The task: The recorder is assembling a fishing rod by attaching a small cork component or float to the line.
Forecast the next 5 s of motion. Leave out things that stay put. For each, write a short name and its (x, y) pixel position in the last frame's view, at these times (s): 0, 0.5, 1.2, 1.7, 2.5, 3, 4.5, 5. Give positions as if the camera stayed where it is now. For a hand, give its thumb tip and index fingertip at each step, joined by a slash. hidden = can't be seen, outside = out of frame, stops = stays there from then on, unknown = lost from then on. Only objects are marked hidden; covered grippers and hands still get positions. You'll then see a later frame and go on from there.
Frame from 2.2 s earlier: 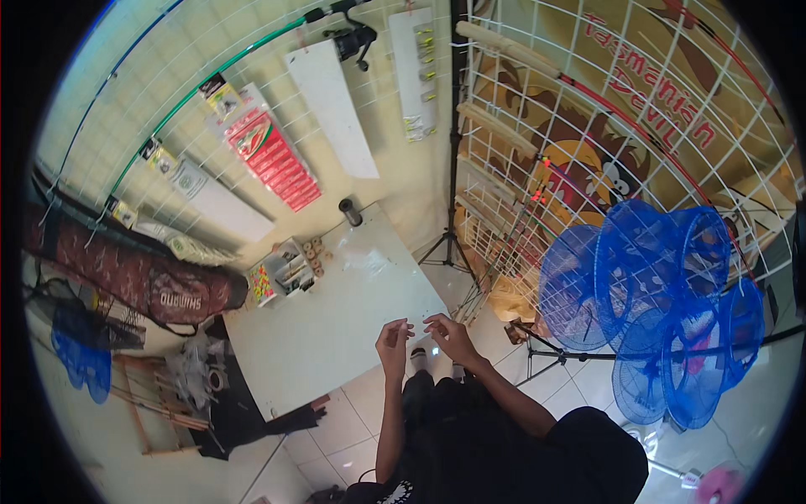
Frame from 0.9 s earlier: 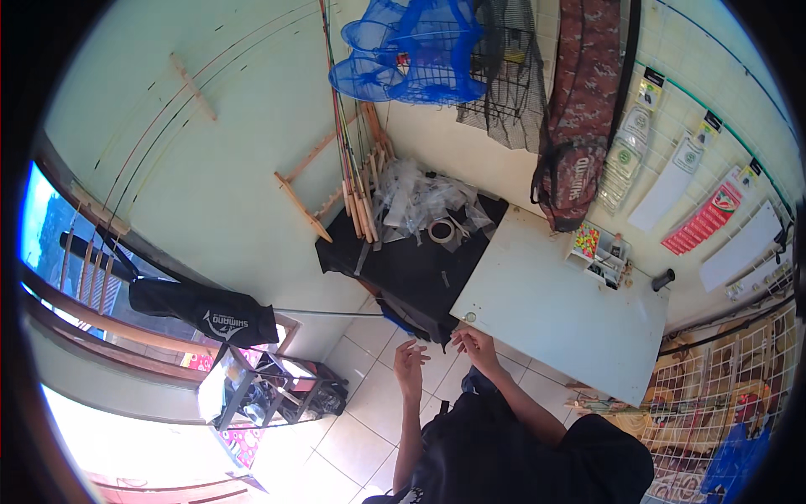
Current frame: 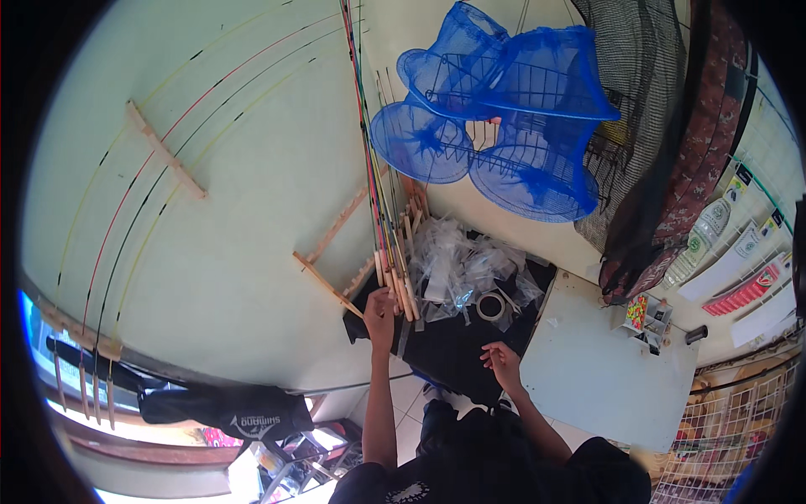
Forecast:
green fishing rod with wooden handle: hidden hidden (374, 140) (341, 141) (379, 121) (627, 137) (716, 186) (712, 219)
left hand: (389, 297)/(387, 290) (370, 204)/(367, 194) (375, 192)/(375, 186) (353, 211)/(352, 206) (426, 299)/(419, 293) (572, 354)/(566, 346) (665, 305)/(664, 296) (644, 338)/(644, 329)
right hand: (491, 347)/(484, 347) (449, 323)/(442, 323) (450, 306)/(444, 304) (426, 300)/(421, 296) (436, 351)/(430, 344) (537, 390)/(534, 382) (621, 352)/(623, 347) (614, 362)/(614, 357)

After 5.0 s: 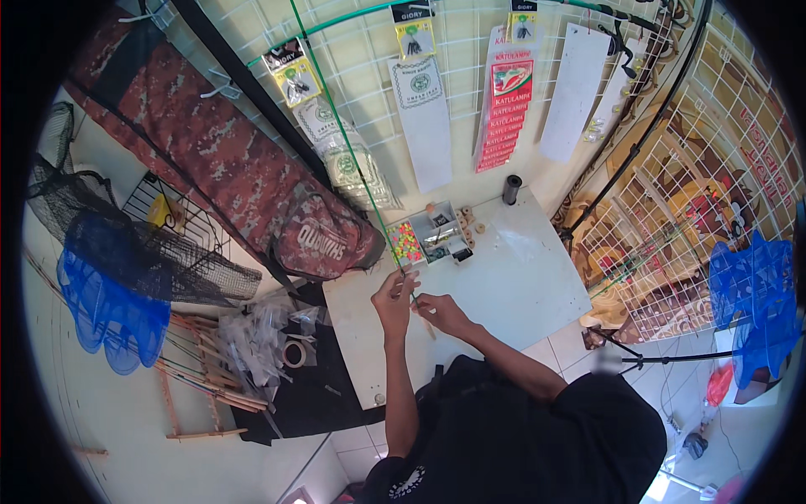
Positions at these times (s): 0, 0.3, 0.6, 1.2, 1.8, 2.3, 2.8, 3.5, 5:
green fishing rod with wooden handle: (338, 121) (336, 129) (332, 118) (353, 185) stops
small wooden line spool: (469, 234) (469, 234) (469, 234) (470, 232) (482, 239) (445, 267) (413, 305) (405, 312) (421, 313)
left hand: (412, 277)/(408, 266) (409, 278)/(400, 267) (410, 283)/(388, 265) (369, 315)/(356, 307) (368, 315)/(357, 306) (437, 315)/(421, 293) (439, 317)/(425, 297) (437, 321)/(423, 302) (449, 327)/(435, 307)
right hand: (417, 311)/(415, 306) (449, 291)/(446, 284) (486, 262)/(483, 246) (471, 255)/(468, 242) (482, 248)/(486, 238) (463, 276)/(462, 259) (444, 305)/(436, 295) (443, 311)/(439, 297) (454, 316)/(452, 307)

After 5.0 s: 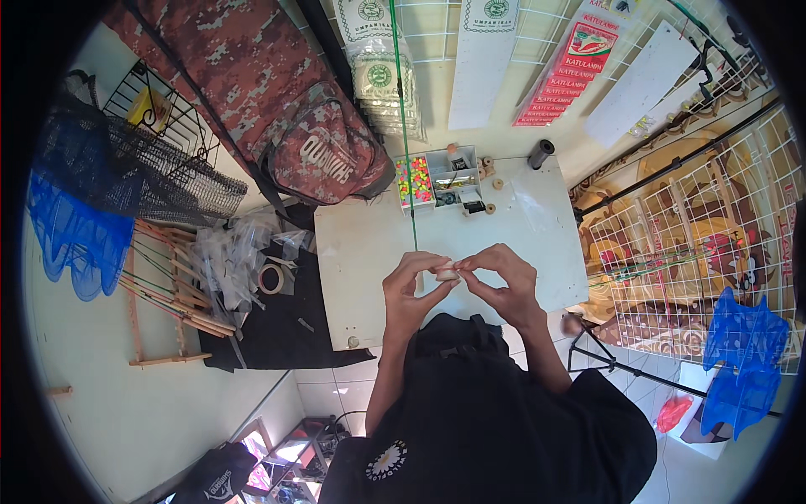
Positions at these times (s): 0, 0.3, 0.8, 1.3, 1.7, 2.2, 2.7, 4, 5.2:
small wooden line spool: (447, 272) (449, 275) (454, 280) (457, 280) (457, 284) (450, 288) (437, 276) (403, 268) (424, 279)
small dark rubber band: hidden hidden hidden hidden hidden hidden hidden (462, 222) (444, 223)
left hand: (453, 284)/(444, 259) (457, 287)/(452, 260) (460, 289)/(458, 262) (458, 291)/(456, 266) (458, 295)/(460, 274) (451, 300)/(453, 275) (428, 270)/(436, 268) (401, 272)/(394, 257) (412, 278)/(417, 261)
right hand: (465, 274)/(467, 264) (467, 277)/(468, 266) (470, 288)/(474, 277) (469, 281)/(468, 267) (468, 287)/(473, 273) (457, 286)/(461, 276) (447, 291)/(450, 289) (462, 244)/(464, 232) (447, 270)/(449, 247)

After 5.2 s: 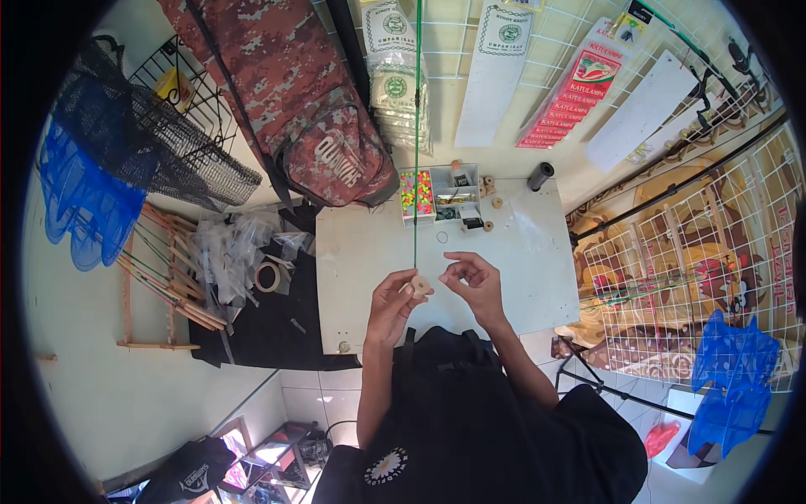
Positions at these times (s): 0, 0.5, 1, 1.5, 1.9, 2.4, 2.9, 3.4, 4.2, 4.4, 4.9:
small wooden line spool: (421, 287) (400, 307) (396, 319) hidden hidden hidden hidden hidden hidden hidden hidden
left hand: (409, 285)/(414, 270) (394, 300)/(398, 286) (406, 313)/(401, 300) (428, 325)/(420, 318) (421, 309)/(416, 301) (454, 300)/(445, 288) (458, 290)/(445, 281) (466, 283)/(453, 269) (467, 284)/(451, 272) (467, 286)/(450, 274) (468, 287)/(450, 280)
right hand: (443, 280)/(447, 258) (486, 256)/(499, 247) (572, 231)/(577, 226) (508, 263)/(517, 256) (467, 283)/(479, 278) (459, 301)/(467, 290) (477, 294)/(478, 287) (486, 285)/(491, 278) (485, 287)/(492, 279) stops

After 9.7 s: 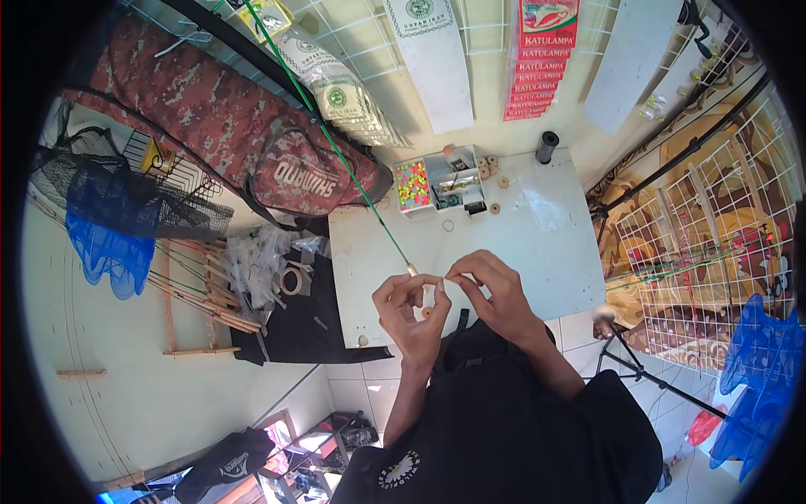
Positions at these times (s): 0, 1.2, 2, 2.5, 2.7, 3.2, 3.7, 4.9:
green fishing rod with wooden handle: (317, 117) (317, 117) (317, 101) (293, 112) (290, 109) (291, 108) stops
left hand: (441, 289)/(406, 278) (427, 298)/(394, 302) (380, 208)/(379, 190) (381, 223)/(379, 210) stops
right hand: (461, 279)/(456, 273) (444, 297)/(441, 291) (423, 258)/(423, 262) (411, 250)/(411, 244) (408, 252)/(408, 246) stops

